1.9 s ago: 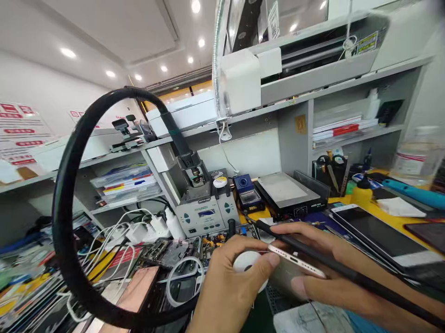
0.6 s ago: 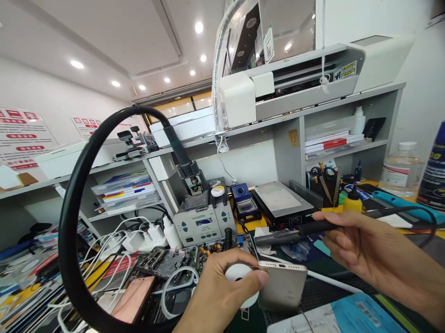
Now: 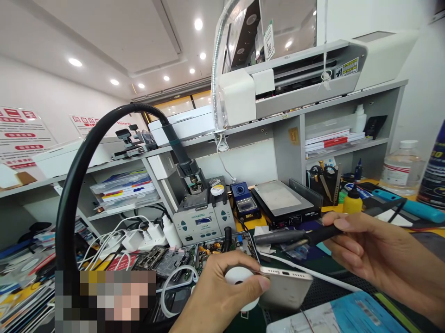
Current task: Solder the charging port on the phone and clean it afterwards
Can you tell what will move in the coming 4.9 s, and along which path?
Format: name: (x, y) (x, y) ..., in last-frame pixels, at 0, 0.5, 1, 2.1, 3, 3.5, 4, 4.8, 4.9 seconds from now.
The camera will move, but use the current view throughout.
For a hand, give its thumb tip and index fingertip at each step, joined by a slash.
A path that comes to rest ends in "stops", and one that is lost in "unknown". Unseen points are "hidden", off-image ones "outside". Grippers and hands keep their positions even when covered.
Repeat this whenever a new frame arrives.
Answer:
silver smartphone: (285, 289) (286, 290) (285, 286) (280, 289) (277, 284) (278, 282) (283, 286) stops
black soldering iron: (325, 231) (333, 237) hidden (319, 255) (322, 260) (324, 262) (326, 266) (337, 260) (350, 257)
white solder wire spool: (241, 284) (242, 286) (239, 282) (238, 281) (226, 282) (233, 283) (247, 296) (251, 293) (251, 292)
left hand: (269, 279)/(262, 280) (267, 281)/(262, 279) (268, 281)/(263, 280) (266, 279)/(264, 277) (251, 270)/(252, 281) (252, 260)/(256, 277) (268, 274)/(278, 296) stops

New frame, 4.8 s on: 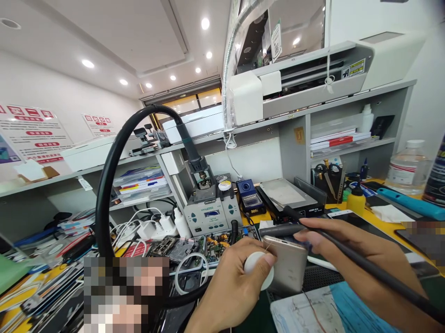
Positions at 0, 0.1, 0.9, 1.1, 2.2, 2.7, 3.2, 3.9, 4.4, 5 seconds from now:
silver smartphone: (287, 265) (287, 264) (288, 266) (288, 266) (287, 264) (287, 266) (285, 268) (284, 253) (288, 265) (286, 251)
black soldering iron: (335, 243) (347, 240) (343, 266) (343, 265) (344, 235) (320, 245) (331, 263) (318, 251) (319, 241) (310, 239)
white solder wire spool: (259, 270) (259, 269) (259, 268) (260, 268) (259, 268) (258, 270) (241, 295) (285, 289) (277, 296) (271, 279)
left hand: (275, 254)/(281, 275) (275, 253)/(281, 273) (274, 254)/(278, 276) (274, 253)/(277, 281) (275, 253)/(277, 280) (277, 257)/(279, 281) (260, 271)/(257, 287) (298, 285)/(303, 278) (297, 295)/(300, 298) (288, 268)/(292, 261)
right hand: (308, 235)/(300, 222) (326, 229)/(314, 223) (333, 253)/(325, 264) (329, 250)/(324, 262) (333, 233)/(318, 226) (297, 244)/(289, 227) (298, 250)/(292, 232) (289, 245)/(284, 224) (283, 254)/(273, 214) (284, 248)/(279, 215)

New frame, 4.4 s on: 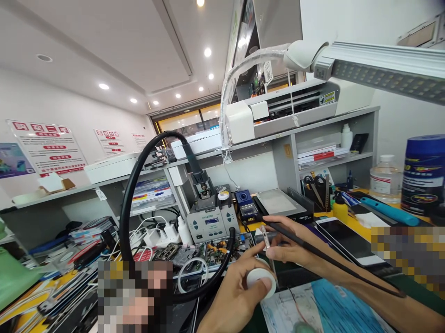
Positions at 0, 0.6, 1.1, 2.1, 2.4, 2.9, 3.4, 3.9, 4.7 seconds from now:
silver smartphone: (270, 259) (269, 247) (281, 265) (285, 262) (286, 262) (284, 261) (280, 265) (281, 262) (284, 261)
black soldering iron: (296, 240) (290, 239) (302, 243) (311, 238) (312, 238) (308, 237) (295, 250) (300, 245) (311, 241)
white solder wire spool: (261, 283) (254, 267) (264, 280) (267, 284) (268, 283) (268, 284) (267, 285) (268, 281) (263, 276)
left hand: (276, 281)/(279, 284) (266, 257)/(272, 254) (271, 273)/(282, 266) (270, 279)/(281, 267) (270, 278)/(281, 266) (271, 279)/(283, 267) (272, 282)/(287, 265) (268, 279)/(276, 262) (266, 270)/(276, 259)
right hand: (266, 249)/(262, 219) (268, 246)/(267, 219) (282, 245)/(277, 230) (289, 236)/(289, 225) (290, 237)/(289, 225) (294, 246)/(289, 225) (282, 253)/(272, 246) (285, 247)/(277, 237) (291, 247)/(284, 231)

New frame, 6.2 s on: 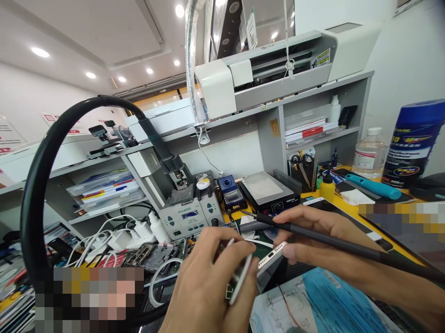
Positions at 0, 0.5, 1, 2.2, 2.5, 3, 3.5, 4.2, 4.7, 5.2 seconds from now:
silver smartphone: (274, 266) (266, 262) (273, 276) (268, 287) (268, 287) (267, 289) (272, 285) (272, 280) stops
black soldering iron: (309, 234) (307, 236) (305, 233) (315, 233) (308, 234) (300, 270) (294, 256) (302, 244) (303, 238) (300, 241)
white solder wire spool: (238, 277) (241, 290) (250, 312) (213, 295) (212, 300) (241, 317) (242, 308) (233, 297) (209, 283) (209, 283)
left hand: (245, 257)/(256, 250) (253, 277)/(265, 273) (256, 300)/(270, 285) (229, 276)/(237, 276) (226, 278)/(235, 277) (257, 299)/(266, 299) (252, 289)/(254, 286) (248, 282)/(248, 275) (220, 265)/(224, 262) (220, 265)/(224, 263)
right hand: (281, 245)/(273, 222) (273, 238)/(273, 214) (281, 234)/(271, 227) (291, 230)/(288, 237) (286, 224)/(289, 235) (261, 273)/(256, 253) (263, 263)/(260, 249) (282, 243)/(271, 231) (286, 231)/(285, 234) (278, 233)/(283, 236)

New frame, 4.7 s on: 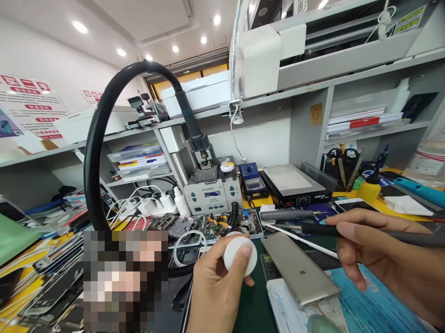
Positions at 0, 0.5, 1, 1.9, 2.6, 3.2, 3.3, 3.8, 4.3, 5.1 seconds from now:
black soldering iron: (355, 232) (353, 235) (353, 236) (348, 238) (347, 237) (346, 237) (346, 237) (346, 240) stops
right hand: (336, 221)/(326, 225) (326, 222)/(325, 227) (327, 224)/(323, 229) (326, 231)/(321, 232) (330, 236)/(322, 232) (329, 235)/(320, 231) (329, 235)/(320, 231) (324, 236)/(318, 234) (325, 235)/(319, 236) (326, 241)/(317, 237)

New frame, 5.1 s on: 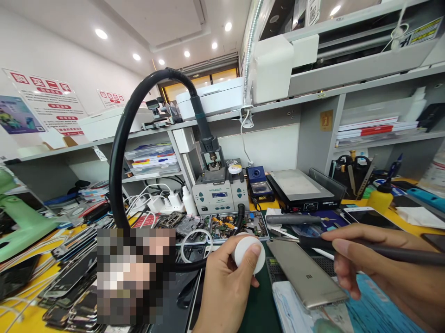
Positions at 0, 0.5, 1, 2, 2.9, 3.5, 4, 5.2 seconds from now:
silver smartphone: (306, 273) (306, 273) (306, 273) (306, 273) (306, 273) (313, 264) (281, 230) (311, 245)
black soldering iron: (353, 247) (353, 247) (353, 247) (351, 231) (363, 221) (380, 209) (396, 207) (380, 260)
white solder wire spool: (250, 255) (251, 255) (251, 256) (252, 267) (307, 287) (310, 285) stops
left hand: (263, 242)/(263, 246) (263, 242)/(264, 246) (264, 243)/(265, 246) (252, 252)/(246, 241) (269, 260)/(272, 245) (313, 290)/(322, 274) (283, 219)/(275, 226) (323, 251)/(294, 198)
right hand: (335, 246)/(325, 242) (332, 246)/(324, 242) (332, 244)/(324, 239) (339, 222)/(332, 226) (346, 213)/(342, 216) (371, 202)/(365, 202) (385, 197)/(384, 197) (339, 245)/(330, 235)

